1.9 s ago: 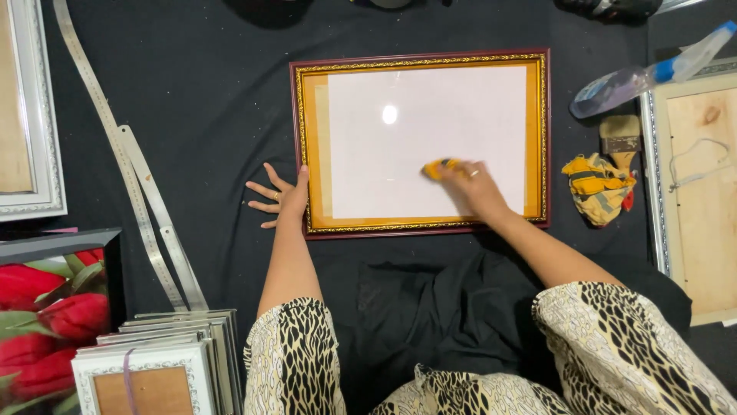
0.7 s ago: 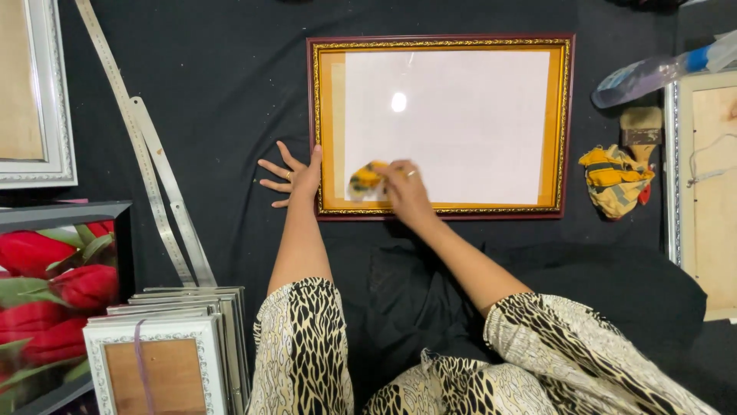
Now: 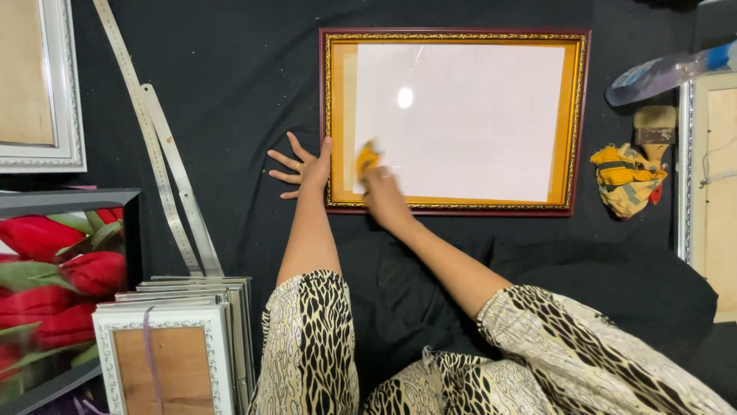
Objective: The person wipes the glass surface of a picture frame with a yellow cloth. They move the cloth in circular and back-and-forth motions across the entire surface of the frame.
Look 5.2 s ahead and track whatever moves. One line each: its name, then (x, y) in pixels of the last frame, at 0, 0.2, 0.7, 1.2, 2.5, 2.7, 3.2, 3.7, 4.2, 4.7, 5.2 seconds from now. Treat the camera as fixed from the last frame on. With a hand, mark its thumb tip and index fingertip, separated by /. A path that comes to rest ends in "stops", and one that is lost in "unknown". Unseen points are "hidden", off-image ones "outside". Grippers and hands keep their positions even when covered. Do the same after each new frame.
yellow cloth with dark stripes: (368, 159) (360, 165) (341, 169) (480, 108) (494, 61) (381, 70) (478, 52) (413, 60) (378, 50) (518, 61) (562, 64)
right hand: (371, 194)/(363, 177) (384, 169)/(362, 151) (353, 180)/(340, 169) (488, 128)/(484, 113) (483, 79)/(486, 64) (372, 85)/(377, 85) (468, 76)/(464, 60) (399, 58)/(396, 52) (396, 67)/(382, 52) (525, 66)/(521, 50) (552, 82)/(574, 57)

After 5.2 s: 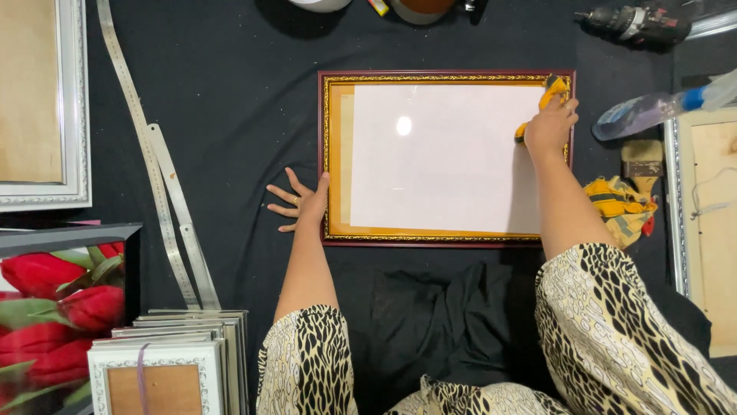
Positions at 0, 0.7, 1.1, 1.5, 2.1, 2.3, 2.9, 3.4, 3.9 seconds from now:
yellow cloth with dark stripes: (549, 100) (535, 202) (478, 199) (351, 197) (496, 170) (546, 173) (343, 190) (463, 178) (481, 162)
left hand: (326, 170)/(285, 169) (321, 171)/(287, 166) (313, 170)/(291, 166) (324, 190)/(305, 181) (334, 202)/(320, 190) (333, 201)/(316, 191) (326, 196)/(317, 185) (328, 194)/(318, 181) (328, 189)/(320, 186)
right hand: (541, 117)/(560, 94) (541, 212)/(550, 199) (478, 204)/(487, 198) (349, 219)/(349, 210) (505, 187)/(499, 176) (540, 192)/(548, 175) (347, 218)/(337, 195) (462, 176)/(472, 180) (465, 182)/(475, 159)

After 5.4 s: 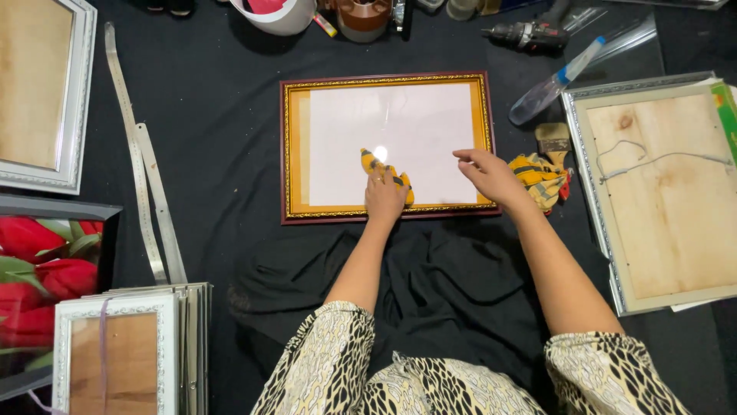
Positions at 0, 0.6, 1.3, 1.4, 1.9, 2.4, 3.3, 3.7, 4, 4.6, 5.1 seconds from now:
yellow cloth with dark stripes: (386, 175) (301, 153) (441, 155) (423, 147) (304, 139) (471, 134) (349, 116) (454, 119) (324, 106) (339, 97) (456, 93)
left hand: (406, 188)/(387, 171) (311, 173)/(304, 161) (446, 172)/(459, 160) (423, 165)/(432, 152) (312, 153)/(311, 142) (470, 160)/(480, 143) (364, 132)/(357, 119) (449, 141)/(461, 128) (323, 130)/(327, 116) (349, 114)/(345, 102) (452, 115)/(467, 95)
right hand: (460, 164)/(455, 153) (482, 162)/(491, 154) (491, 152)/(498, 154) (490, 152)/(497, 154) (484, 152)/(491, 157) (486, 147)/(487, 152) (482, 148)/(490, 152) (487, 146)/(491, 149) (489, 145)/(491, 148) (482, 143)/(491, 148) (479, 144)/(487, 148)

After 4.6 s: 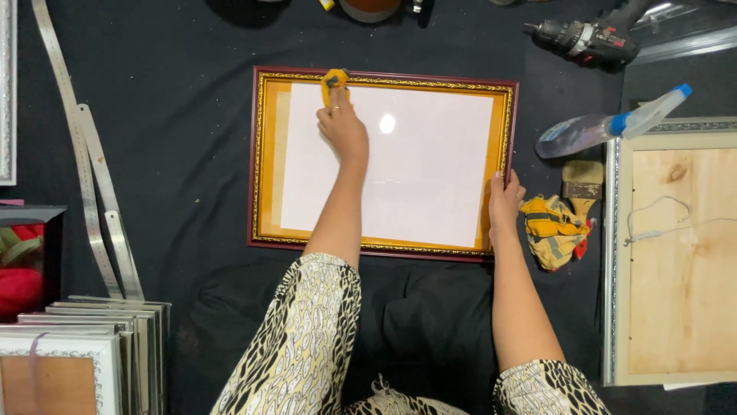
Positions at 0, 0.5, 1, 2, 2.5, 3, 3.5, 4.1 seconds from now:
yellow cloth with dark stripes: (334, 85) (481, 97) (481, 166) (445, 96) (437, 171) (434, 211) (415, 93) (407, 225)
left hand: (346, 107)/(342, 92) (471, 125)/(494, 102) (470, 196)/(489, 179) (434, 112)/(448, 101) (429, 199)/(444, 185) (420, 224)/(429, 218) (400, 109)/(409, 99) (387, 240)/(398, 233)
right hand: (501, 171)/(511, 172) (497, 171)/(506, 171) (515, 169)/(506, 169) stops

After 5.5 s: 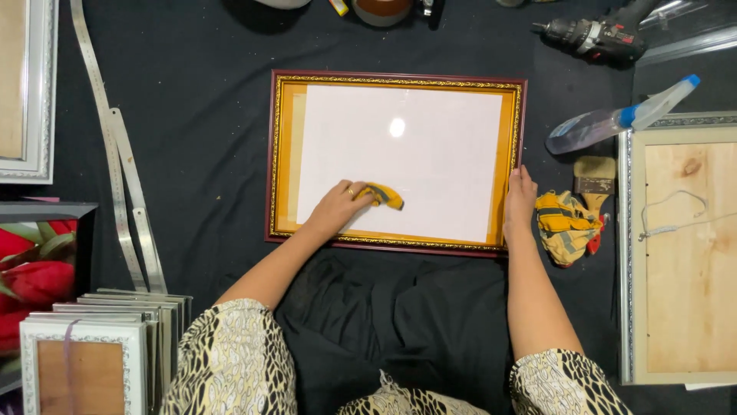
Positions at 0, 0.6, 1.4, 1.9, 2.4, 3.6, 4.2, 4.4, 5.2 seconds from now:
yellow cloth with dark stripes: (381, 195) (380, 99) (344, 137) (343, 113) (324, 211) (315, 157) (399, 218) (472, 233) (303, 210)
left hand: (366, 204)/(371, 200) (365, 115)/(369, 109) (336, 139)/(335, 138) (330, 131)/(335, 126) (307, 217)/(314, 218) (300, 172)/(305, 167) (387, 240)/(403, 233) (474, 247)/(483, 239) (304, 219)/(312, 205)

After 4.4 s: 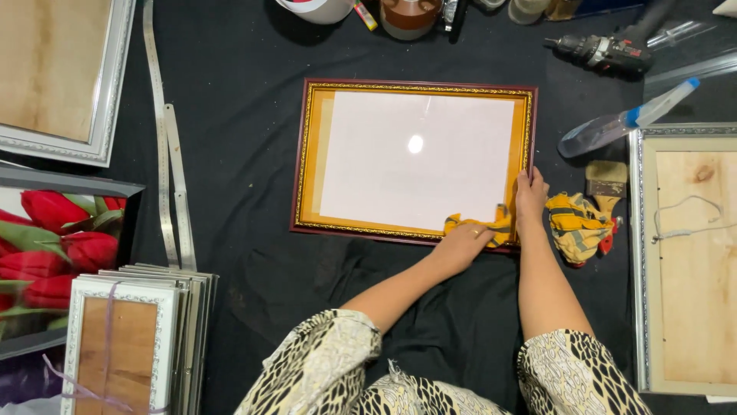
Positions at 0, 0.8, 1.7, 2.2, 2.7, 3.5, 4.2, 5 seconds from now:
yellow cloth with dark stripes: (484, 228) (324, 206) (440, 197) (430, 202) (512, 214) (360, 209) (515, 202) (334, 192)
left hand: (485, 241)/(494, 234) (324, 214)/(332, 202) (409, 191)/(395, 175) (397, 232)/(398, 209) (382, 210)/(372, 194) (319, 194)/(311, 191) (324, 195)/(309, 189) (312, 201)/(309, 185)
right hand: (525, 170)/(534, 168) (521, 173)/(535, 170) (519, 170)/(519, 165) (415, 219)/(407, 211) (508, 217)/(526, 198) (334, 215)/(340, 209) (514, 211)/(513, 199) (324, 215)/(315, 196)

